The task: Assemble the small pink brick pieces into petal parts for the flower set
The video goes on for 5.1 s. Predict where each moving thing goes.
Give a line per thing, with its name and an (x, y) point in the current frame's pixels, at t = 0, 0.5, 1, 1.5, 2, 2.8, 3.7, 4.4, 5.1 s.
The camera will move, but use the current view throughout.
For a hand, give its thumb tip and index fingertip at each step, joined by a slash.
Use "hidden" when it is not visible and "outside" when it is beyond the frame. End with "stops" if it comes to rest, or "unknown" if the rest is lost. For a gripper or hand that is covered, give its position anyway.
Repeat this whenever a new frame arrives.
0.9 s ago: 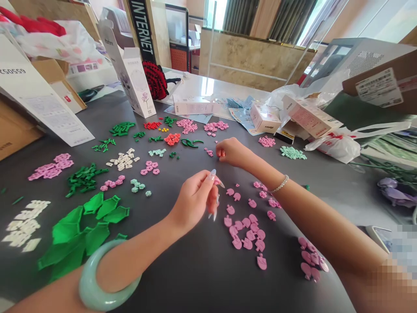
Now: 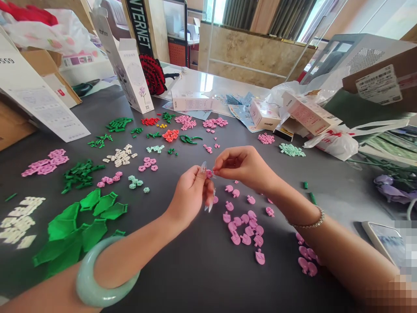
pink petal brick: (208, 175) (214, 177) (216, 180) hidden hidden hidden hidden hidden hidden
left hand: (205, 167)/(209, 181) (214, 173)/(212, 190) (217, 175)/(214, 192) (223, 177)/(214, 194) (220, 180)/(215, 195) (204, 188)/(202, 189) (200, 187)/(195, 184) (212, 184)/(198, 178) (216, 184)/(204, 181)
right hand: (218, 174)/(218, 172) (223, 179)/(220, 180) (224, 182)/(224, 184) (220, 183)/(225, 180) (240, 181)/(232, 184) (221, 145)/(218, 145) (213, 149)/(215, 147) (230, 149)/(229, 152) (245, 186)/(239, 188)

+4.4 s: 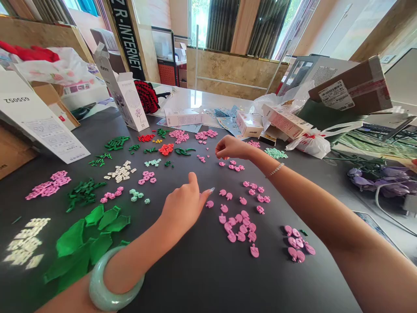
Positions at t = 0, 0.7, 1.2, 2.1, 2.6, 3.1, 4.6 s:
small pink connector piece: hidden hidden hidden hidden (246, 182) (232, 182) (226, 186)
left hand: (207, 190)/(194, 185) (211, 189)/(200, 188) (211, 191)/(201, 188) (211, 192)/(203, 190) (212, 192)/(204, 190) (221, 193)/(209, 193) (217, 185)/(215, 214)
right hand: (220, 157)/(220, 160) (236, 189)/(231, 191) (247, 177)/(247, 181) (253, 180)/(249, 183) (250, 182)/(246, 187) (233, 184)/(234, 185) (227, 196)/(231, 189)

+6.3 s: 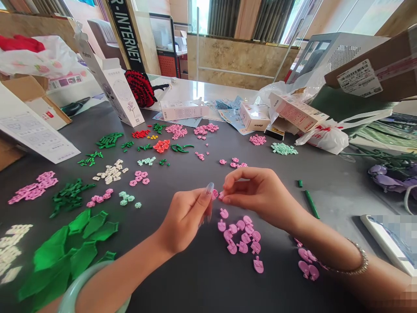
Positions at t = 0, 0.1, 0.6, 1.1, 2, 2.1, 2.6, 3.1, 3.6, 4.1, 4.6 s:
pink petal brick: (215, 194) (216, 196) (219, 199) (222, 203) (219, 201) (216, 196) (211, 190) (211, 190) (215, 196) stops
left hand: (211, 189)/(207, 220) (212, 191)/(207, 222) (215, 195)/(207, 225) (219, 199)/(207, 231) (214, 197)/(204, 229) (211, 191)/(202, 222) (209, 186)/(197, 214) (208, 184)/(197, 213) (218, 189)/(201, 219) stops
right hand: (220, 204)/(227, 193) (220, 203)/(229, 197) (224, 207)/(233, 204) (229, 209)/(235, 205) (223, 201)/(216, 192) (223, 187)/(213, 187) (222, 185)/(222, 193) (225, 184)/(220, 187) (221, 192)/(215, 198) (221, 197)/(215, 201) (221, 198)/(216, 200)

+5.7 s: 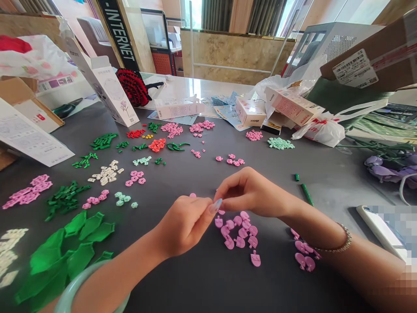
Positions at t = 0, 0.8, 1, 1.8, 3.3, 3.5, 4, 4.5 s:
pink petal brick: hidden (213, 201) (213, 203) (211, 201) (212, 200) (213, 199) (196, 187) hidden
left hand: (213, 206)/(200, 227) (211, 194)/(199, 224) (211, 196)/(203, 225) (207, 195)/(202, 223) (209, 193)/(198, 222) (208, 194)/(197, 223) (194, 180)/(186, 204) (182, 187)/(179, 201)
right hand: (216, 210)/(216, 211) (211, 204)/(211, 205) (213, 207)/(213, 208) (213, 202)/(209, 206) (243, 163)/(232, 168) (248, 160)/(239, 164) (242, 186)/(238, 193) (240, 185)/(239, 190)

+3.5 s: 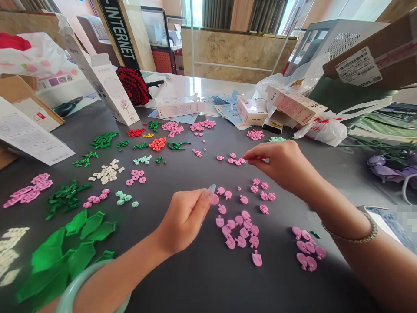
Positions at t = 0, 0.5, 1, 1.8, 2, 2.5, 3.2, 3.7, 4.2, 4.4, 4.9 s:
pink petal brick: (214, 199) (197, 186) hidden hidden hidden hidden hidden hidden hidden hidden hidden
small dark pink stud: hidden hidden hidden hidden hidden (191, 143) (204, 182) (205, 190) hidden hidden hidden
left hand: (209, 193)/(199, 222) (196, 179)/(187, 203) (183, 186)/(180, 200) (181, 187)/(179, 200) (180, 186)/(179, 199) (191, 176)/(185, 196) (196, 181)/(191, 204) (200, 182)/(199, 208) (200, 178)/(197, 208) (200, 177)/(194, 206) (192, 174)/(185, 197)
right hand: (250, 160)/(240, 164) (243, 186)/(240, 193) (241, 185)/(240, 190) (204, 133)/(205, 135) unknown

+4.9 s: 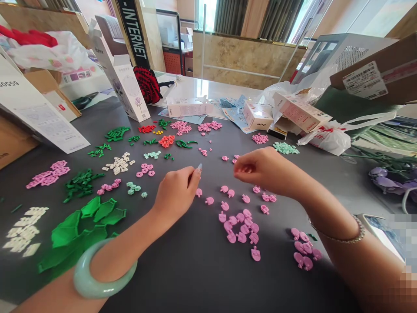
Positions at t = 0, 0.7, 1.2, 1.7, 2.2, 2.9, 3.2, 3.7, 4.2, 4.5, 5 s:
pink petal brick: hidden (193, 188) (193, 188) (204, 188) (219, 189) (214, 184) (214, 185) (214, 186) (213, 185) stops
left hand: (199, 170)/(192, 191) (180, 180)/(178, 191) (190, 179)/(185, 191) (220, 187)/(215, 210) (219, 182)/(214, 208) (213, 176)/(210, 199) (213, 177)/(210, 201) (214, 177)/(210, 201) (215, 183)/(208, 207) (216, 185)/(209, 209) (209, 177)/(207, 201)
right hand: (242, 176)/(241, 183) (264, 184)/(260, 184) (235, 187)/(240, 188) (224, 194)/(224, 196) (220, 194)/(227, 192) (219, 187)/(219, 185) (219, 189)/(219, 184) (218, 189)/(218, 191) (219, 194)/(218, 186) (218, 198)/(221, 190) (217, 184)/(217, 177)

